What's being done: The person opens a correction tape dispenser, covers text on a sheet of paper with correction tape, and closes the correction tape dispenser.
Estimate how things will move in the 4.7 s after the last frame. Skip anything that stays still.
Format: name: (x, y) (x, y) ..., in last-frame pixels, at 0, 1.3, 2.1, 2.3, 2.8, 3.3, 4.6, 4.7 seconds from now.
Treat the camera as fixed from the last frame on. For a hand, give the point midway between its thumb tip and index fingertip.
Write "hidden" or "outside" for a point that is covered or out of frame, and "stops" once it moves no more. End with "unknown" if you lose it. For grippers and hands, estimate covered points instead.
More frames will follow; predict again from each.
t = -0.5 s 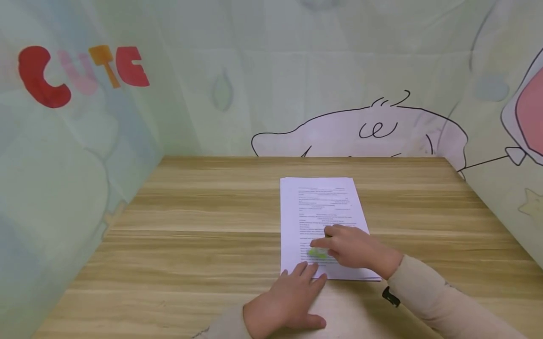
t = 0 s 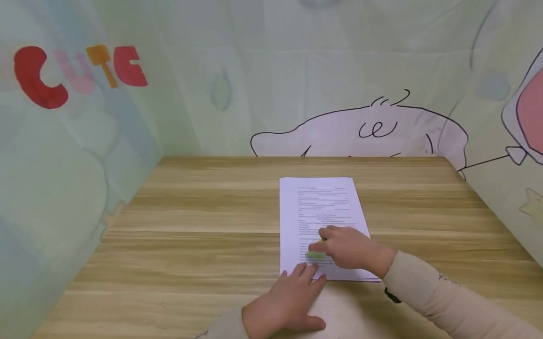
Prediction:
green and clear correction tape dispenser: (320, 252) (329, 253) (337, 252) (338, 251) (353, 246) (358, 257) stops
left hand: (316, 299) (316, 300) (316, 299) (316, 299) (316, 296) (329, 298) stops
right hand: (308, 249) (320, 249) (327, 248) (329, 245) (342, 243) (347, 252) stops

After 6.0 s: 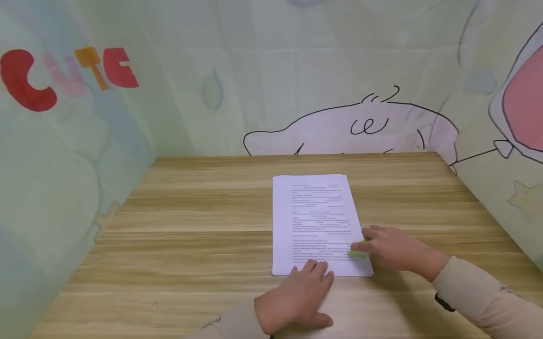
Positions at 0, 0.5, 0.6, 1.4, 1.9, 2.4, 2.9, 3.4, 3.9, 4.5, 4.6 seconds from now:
green and clear correction tape dispenser: (361, 250) (364, 251) (363, 250) (349, 251) (334, 254) (327, 256) stops
left hand: (324, 295) (323, 295) (324, 295) (302, 298) (304, 298) stops
right hand: (350, 247) (352, 247) (351, 246) (339, 248) (323, 249) (316, 251) (312, 251) (312, 252) (313, 252) stops

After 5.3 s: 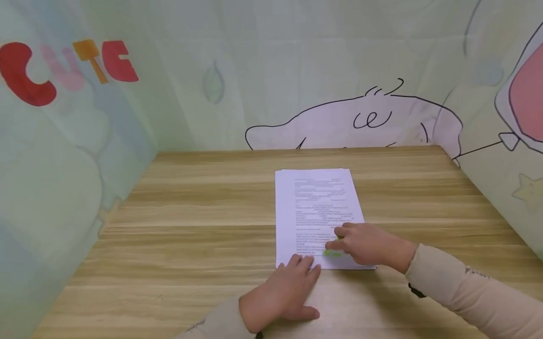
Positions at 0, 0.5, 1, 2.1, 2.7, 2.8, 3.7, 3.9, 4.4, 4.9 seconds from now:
green and clear correction tape dispenser: (335, 250) (343, 251) (351, 251) (362, 251) (338, 248) (330, 250) (315, 253) (314, 254) (315, 254) (323, 254)
left hand: (309, 287) (310, 288) (309, 287) (309, 287) (302, 285) (296, 286) (289, 286) (289, 287) unknown
right hand: (326, 245) (334, 245) (342, 245) (351, 245) (327, 245) (321, 247) (303, 249) (303, 250) (306, 250) (314, 249)

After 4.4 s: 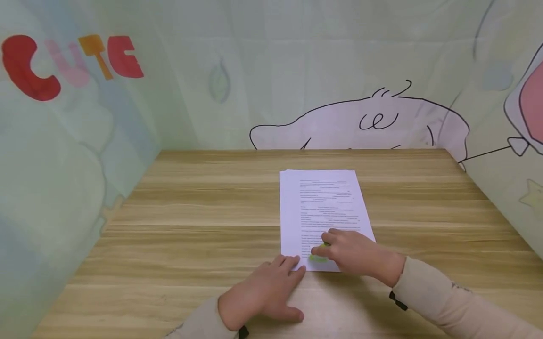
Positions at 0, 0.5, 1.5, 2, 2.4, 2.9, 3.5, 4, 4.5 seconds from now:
green and clear correction tape dispenser: (322, 256) (329, 256) (338, 255) (339, 248) (333, 246) (325, 236) (322, 229) (330, 230) (328, 241)
right hand: (312, 252) (320, 251) (328, 250) (328, 245) (320, 244) (312, 232) (313, 228) (321, 228) (318, 239)

